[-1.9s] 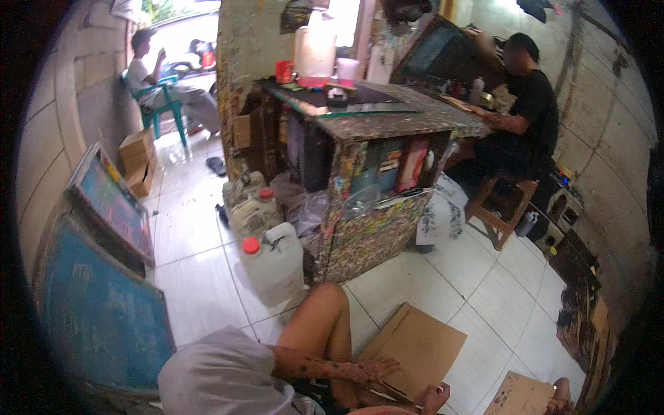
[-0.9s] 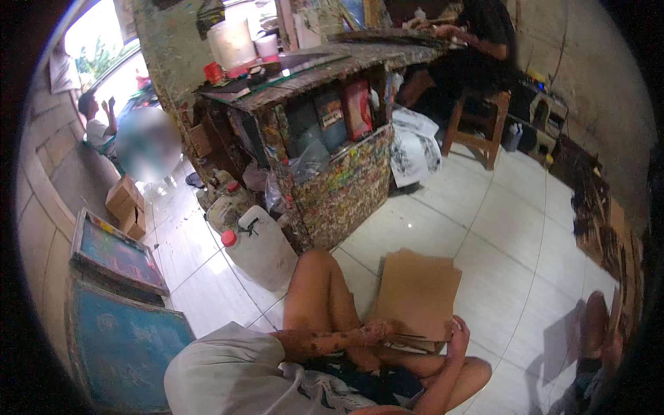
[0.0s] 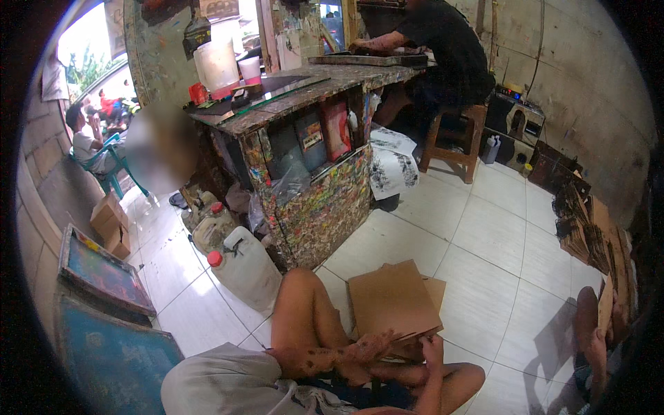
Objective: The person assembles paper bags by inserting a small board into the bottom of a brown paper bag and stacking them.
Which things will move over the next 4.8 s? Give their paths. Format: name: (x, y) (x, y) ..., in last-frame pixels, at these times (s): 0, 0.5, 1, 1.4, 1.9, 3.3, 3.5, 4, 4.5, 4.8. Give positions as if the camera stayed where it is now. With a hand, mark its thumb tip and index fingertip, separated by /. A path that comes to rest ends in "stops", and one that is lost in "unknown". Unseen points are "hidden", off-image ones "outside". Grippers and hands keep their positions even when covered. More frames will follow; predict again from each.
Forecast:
stained wooden board: hidden hidden (534, 321) (534, 321) (534, 321) (490, 355) (463, 367) (449, 352) (437, 350) (428, 338)
left hand: (401, 355)/(401, 347) (405, 336)/(404, 333) (405, 350)/(404, 344) (412, 348)/(414, 339) (384, 344)/(384, 334) (395, 329)/(391, 328) (401, 336)/(394, 337) (387, 344)/(395, 339) (391, 346)/(394, 344) (399, 354)/(401, 350)
right hand: (423, 341)/(423, 340) (428, 335)/(435, 337) (413, 338)/(419, 332) (414, 335)/(420, 327) (429, 333)/(434, 328) (529, 386)/(532, 377) (505, 401)/(508, 389) (495, 382)/(500, 372) (444, 378)/(447, 372) (405, 359)/(417, 349)

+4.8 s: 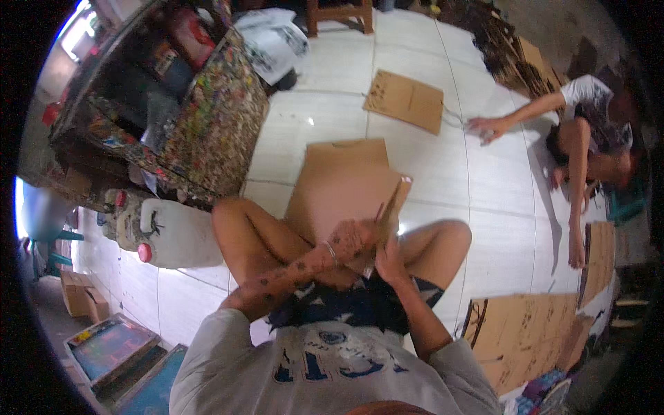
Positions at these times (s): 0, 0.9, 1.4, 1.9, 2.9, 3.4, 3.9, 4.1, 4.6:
brown paper bag: (340, 199) outside hidden hidden hidden hidden hidden hidden hidden
brown paper bag: (348, 153) (348, 153) (348, 153) (364, 193) (358, 187) (370, 176) (356, 188) stops
wooden board with yellow paint: hidden hidden hidden hidden (472, 203) (457, 195) (452, 200) (448, 197) (445, 195)
left hand: (370, 237)/(370, 231) (307, 282)/(306, 276) (317, 258)/(318, 251) (349, 223)/(352, 195) (337, 223)/(340, 207) (343, 220)/(351, 208) (329, 238)/(339, 219) (338, 185)/(346, 163) (332, 134)/(327, 134)
right hand: (379, 241)/(385, 224) outside (337, 162)/(340, 157) (387, 202)/(400, 197) (390, 197)/(397, 204) (472, 181)/(482, 175) (474, 209)/(493, 199) (469, 209)/(490, 201) (463, 210)/(487, 207)

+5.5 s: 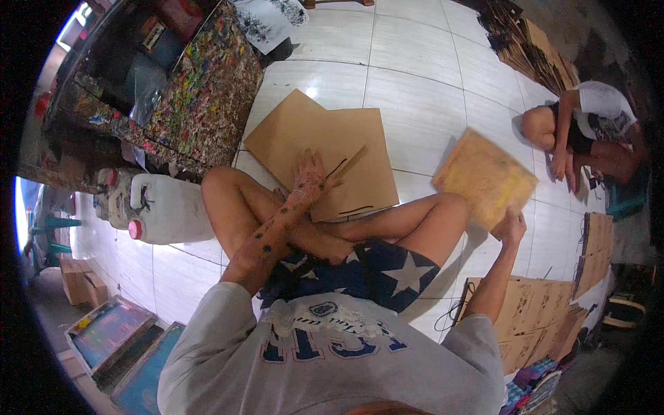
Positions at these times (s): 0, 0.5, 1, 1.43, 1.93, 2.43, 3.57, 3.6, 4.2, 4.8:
brown paper bag: (301, 143) (299, 140) (300, 145) (302, 151) (310, 140) (346, 139) (379, 38) (372, 26) outside outside
brown paper bag: (368, 176) (368, 176) (368, 176) (368, 176) (368, 176) (368, 176) (368, 176) (368, 176) (368, 176) (397, 147)
wooden board with yellow paint: (485, 178) (432, 184) (393, 184) (376, 179) hidden hidden hidden hidden hidden hidden
left hand: (339, 178)/(318, 153) (317, 167)/(315, 164) (329, 177)/(327, 170) (344, 185)/(345, 183) (367, 200)/(375, 191) (364, 250)/(372, 242) (361, 207)/(362, 186) (359, 208)/(361, 187) (355, 202)/(353, 181) (318, 168)/(309, 157)
right hand: (510, 208)/(512, 207) (480, 213)/(479, 203) (443, 195)/(439, 191) (394, 194)/(391, 191) (346, 175)/(342, 168) (383, 192)/(378, 183) (395, 86)/(389, 75) (387, 71)/(379, 60) (121, 10)/(123, 7) (412, 163)/(423, 164)

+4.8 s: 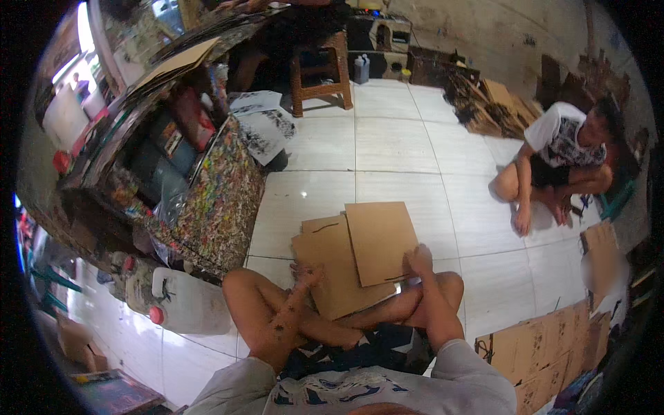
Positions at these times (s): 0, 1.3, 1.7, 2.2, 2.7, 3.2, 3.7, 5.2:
brown paper bag: (382, 242) (359, 241) (343, 248) (365, 281) (365, 269) (370, 258) (360, 266) (339, 281)
brown paper bag: (330, 270) (321, 232) stops
left hand: (315, 272)/(305, 263) (308, 242)/(308, 239) (288, 236)/(306, 237) (345, 290)/(340, 269) (347, 319)/(359, 311) (336, 295)/(339, 291) (324, 304)/(348, 317) (287, 264)/(297, 262)
right hand: (398, 252)/(408, 251) (397, 244)/(391, 233) (389, 255)/(383, 248) (393, 255)/(388, 252) (402, 244)/(399, 238) (406, 237)/(407, 234) (400, 243)/(401, 242) (387, 263)/(387, 257)

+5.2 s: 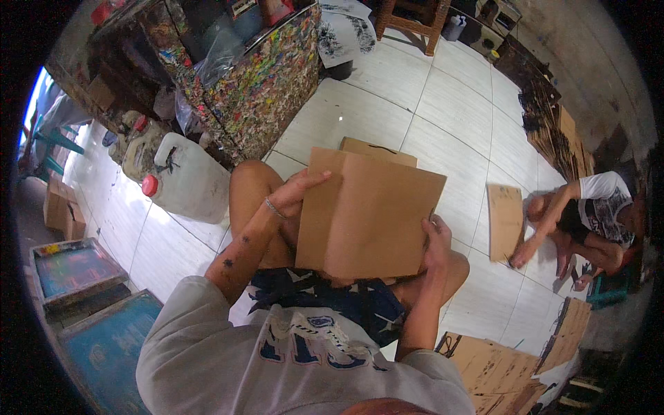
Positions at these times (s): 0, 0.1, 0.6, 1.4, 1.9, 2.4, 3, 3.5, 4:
brown paper bag: (368, 215) (365, 218) (370, 217) (383, 212) (399, 208) (394, 178) (383, 199) (365, 179) (372, 180)
stained wooden board: hidden hidden hidden hidden hidden hidden (490, 240) (490, 240) (471, 238)
left hand: (329, 172)/(339, 174) (330, 170)/(341, 175) (324, 174)/(339, 179) (343, 183)/(354, 190) (346, 175)/(340, 162) (331, 157)/(329, 143) (321, 189)/(328, 185) (377, 228)/(375, 199) (373, 219)/(368, 203)
right hand: (422, 221)/(424, 215) (420, 222)/(420, 219) (428, 219)/(426, 217) (436, 222)/(433, 222) (445, 209)/(445, 210) (469, 213)/(474, 202) (436, 222)/(435, 210) (410, 229)/(413, 224) (471, 262)/(488, 263)

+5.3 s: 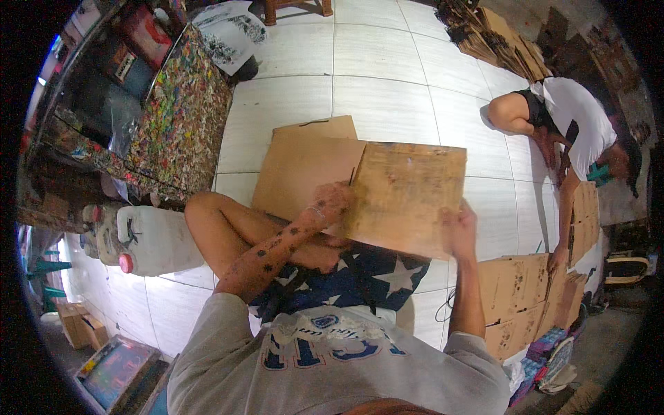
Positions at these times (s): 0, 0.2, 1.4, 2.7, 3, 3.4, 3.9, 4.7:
brown paper bag: (307, 178) (327, 172) (281, 52) hidden hidden hidden hidden hidden
brown paper bag: (322, 128) (322, 128) (322, 128) (322, 167) (321, 167) (320, 162) (333, 146) (319, 170)
left hand: (350, 204)/(347, 194) (358, 205)/(354, 196) (342, 287)/(330, 285) (338, 218)/(327, 187) (328, 217)/(325, 191) unknown
right hand: (442, 208)/(442, 196) (400, 208)/(400, 199) (349, 125)/(340, 109) (372, 188)/(373, 184) (365, 183)/(373, 177) (359, 175)/(365, 170) (363, 166)/(361, 167) (368, 169)/(374, 167)

